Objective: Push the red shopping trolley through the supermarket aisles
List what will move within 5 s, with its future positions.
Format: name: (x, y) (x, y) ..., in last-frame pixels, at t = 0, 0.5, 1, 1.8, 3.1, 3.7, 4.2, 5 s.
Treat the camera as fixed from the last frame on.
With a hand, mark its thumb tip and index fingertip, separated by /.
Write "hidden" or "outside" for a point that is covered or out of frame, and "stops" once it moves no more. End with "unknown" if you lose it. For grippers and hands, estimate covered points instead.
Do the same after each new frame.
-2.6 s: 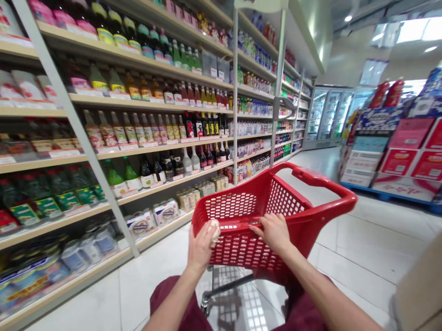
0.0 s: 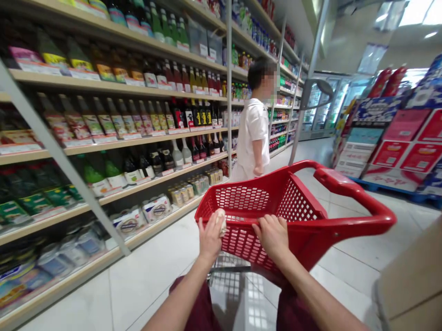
red shopping trolley: (269, 219) (243, 226) (246, 223) (261, 227) (240, 216) (259, 229) (256, 216) (228, 217)
crumpled white wiping cloth: (222, 223) (211, 232) (178, 233) (200, 229) (209, 229) (210, 253) (204, 252) (184, 246)
left hand: (218, 230)/(224, 218) (196, 243)/(208, 228) (179, 241)/(189, 227) (201, 237)/(210, 223) (193, 238)/(209, 223) (202, 255)/(216, 247) (198, 258)/(208, 247) (175, 263)/(187, 251)
right hand: (255, 223)/(260, 227) (232, 226)/(239, 229) (235, 228)/(240, 231) (255, 235)/(253, 231) (249, 228)/(247, 223) (263, 229)/(267, 236) (255, 219)/(256, 226) (250, 206)/(249, 210)

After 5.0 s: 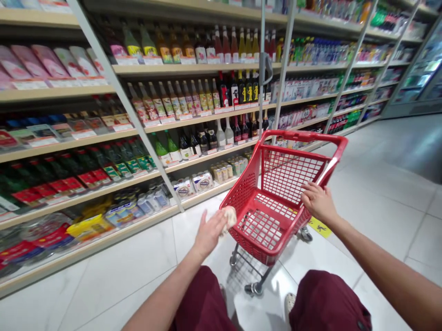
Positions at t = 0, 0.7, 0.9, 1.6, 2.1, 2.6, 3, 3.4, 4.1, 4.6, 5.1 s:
red shopping trolley: (273, 202) (264, 209) (262, 206) (271, 208) (274, 207) (279, 209) (276, 215) (278, 214) (293, 217) (318, 212) (346, 218)
crumpled white wiping cloth: (229, 218) (237, 230) (266, 245) (252, 227) (305, 235) (301, 239) (302, 246) (287, 244) (286, 249) (309, 243) (315, 237)
left hand: (222, 230)/(232, 223) (232, 244)/(244, 235) (250, 250)/(261, 240) (241, 236)/(247, 222) (244, 229)/(249, 226) (254, 236)/(254, 236) (254, 246)/(256, 241) (247, 235)/(251, 222) (261, 236)/(264, 222) (280, 225)/(283, 214) (299, 238)/(302, 234)
right hand: (300, 195)/(298, 199) (295, 209)/(293, 194) (293, 205)/(292, 192) (302, 211)/(299, 201) (307, 245)/(303, 229) (302, 253)/(292, 236) (305, 264)/(293, 248) (295, 262)/(280, 245) (297, 267)/(285, 251) (318, 260)/(304, 243) (322, 256)/(313, 239)

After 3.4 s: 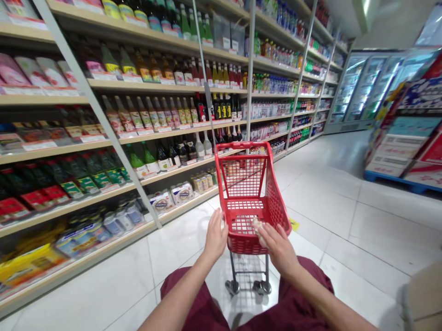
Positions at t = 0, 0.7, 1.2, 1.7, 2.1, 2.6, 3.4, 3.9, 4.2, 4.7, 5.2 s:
red shopping trolley: (249, 204) (261, 205) (278, 200) (295, 201) (300, 204) (296, 206) (289, 200) (301, 185) (304, 185) (306, 188) (315, 190)
crumpled white wiping cloth: (258, 226) (257, 230) (273, 223) (278, 218) (275, 222) (263, 228) (262, 217) (281, 201) (323, 209) (311, 208) (318, 209)
left hand: (227, 226)/(230, 215) (238, 225)/(240, 214) (253, 215)/(255, 206) (267, 222)/(269, 220) (262, 225)/(264, 221) (249, 230)/(253, 224) (247, 215)/(251, 214) (274, 206)/(278, 203) (280, 205)/(283, 207) (277, 206)/(287, 196) (284, 209)/(293, 198)
right hand: (264, 239)/(252, 228) (265, 243)/(256, 232) (280, 235)/(270, 224) (283, 232)/(276, 221) (279, 236)/(271, 223) (271, 243)/(259, 228) (269, 232)/(259, 218) (287, 215)/(280, 206) (323, 222)/(316, 212) (314, 222)/(307, 213) (324, 226)/(317, 216)

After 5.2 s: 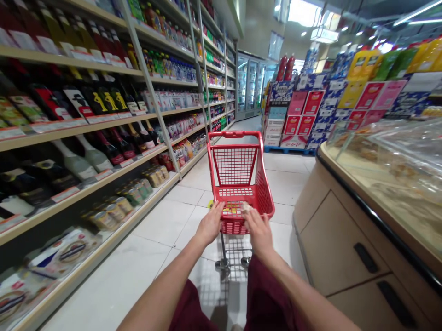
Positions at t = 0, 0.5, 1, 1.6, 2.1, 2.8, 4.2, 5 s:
red shopping trolley: (239, 188) (237, 186) (230, 189) (227, 187) (230, 189) (230, 188) (230, 185) (237, 187)
crumpled white wiping cloth: (245, 208) (251, 210) (223, 214) (223, 227) (245, 234) (231, 209) (236, 206) (244, 207)
left hand: (218, 221)/(223, 204) (220, 216)/(221, 214) (219, 218)/(219, 216) (208, 219)/(215, 211) (210, 221)/(215, 210) (209, 223)/(215, 209) (213, 223)/(219, 207) (224, 224)/(228, 208)
right hand: (253, 224)/(246, 215) (257, 219)/(250, 210) (232, 228)/(222, 221) (230, 238)/(220, 234) (257, 240)/(244, 232) (238, 221)/(228, 213) (246, 218)/(238, 211) (253, 221)/(242, 213)

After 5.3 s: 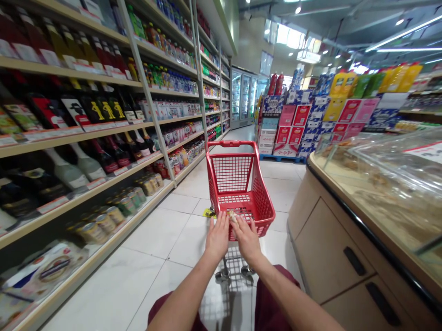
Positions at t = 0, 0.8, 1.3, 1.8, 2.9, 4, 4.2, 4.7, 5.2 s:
red shopping trolley: (238, 195) (242, 194) (239, 194) (232, 198) (214, 198) (218, 204) stops
crumpled white wiping cloth: (233, 217) (242, 215) (251, 218) (259, 222) (263, 197) (281, 207) (259, 203) (277, 205) (259, 203)
left hand: (224, 232)/(229, 216) (221, 229)/(225, 213) (227, 225)/(229, 219) (224, 214)/(225, 203) (200, 212)/(203, 196) (206, 221)/(210, 202) (208, 221)/(210, 202) (210, 221)/(211, 203) (212, 224)/(213, 205)
right hand: (246, 230)/(236, 221) (254, 229)/(244, 221) (265, 224)/(257, 215) (269, 233)/(261, 220) (262, 204)/(254, 197) (278, 219)/(271, 206) (271, 219)/(262, 206) (275, 218)/(269, 204) (264, 218)/(257, 205)

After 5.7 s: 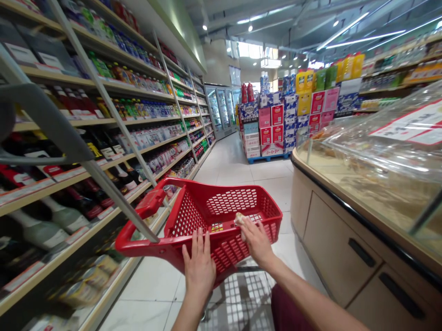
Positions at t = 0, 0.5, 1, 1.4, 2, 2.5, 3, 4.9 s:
crumpled white wiping cloth: (239, 219) (261, 214) (239, 221) (258, 216) (279, 214) (244, 220) (164, 239) (158, 265)
left hand: (207, 258)/(208, 233) (207, 258)/(208, 234) (210, 259)/(211, 235) (210, 259)/(211, 234) (212, 259)/(212, 235) (213, 262)/(213, 237) (151, 264)/(149, 239) (141, 277)/(150, 245)
right hand: (254, 234)/(242, 224) (261, 228)/(252, 215) (248, 234)/(238, 222) (267, 231)/(256, 219) (278, 226)/(269, 213) (255, 235)/(243, 223) (173, 258)/(163, 246) (169, 280)/(155, 271)

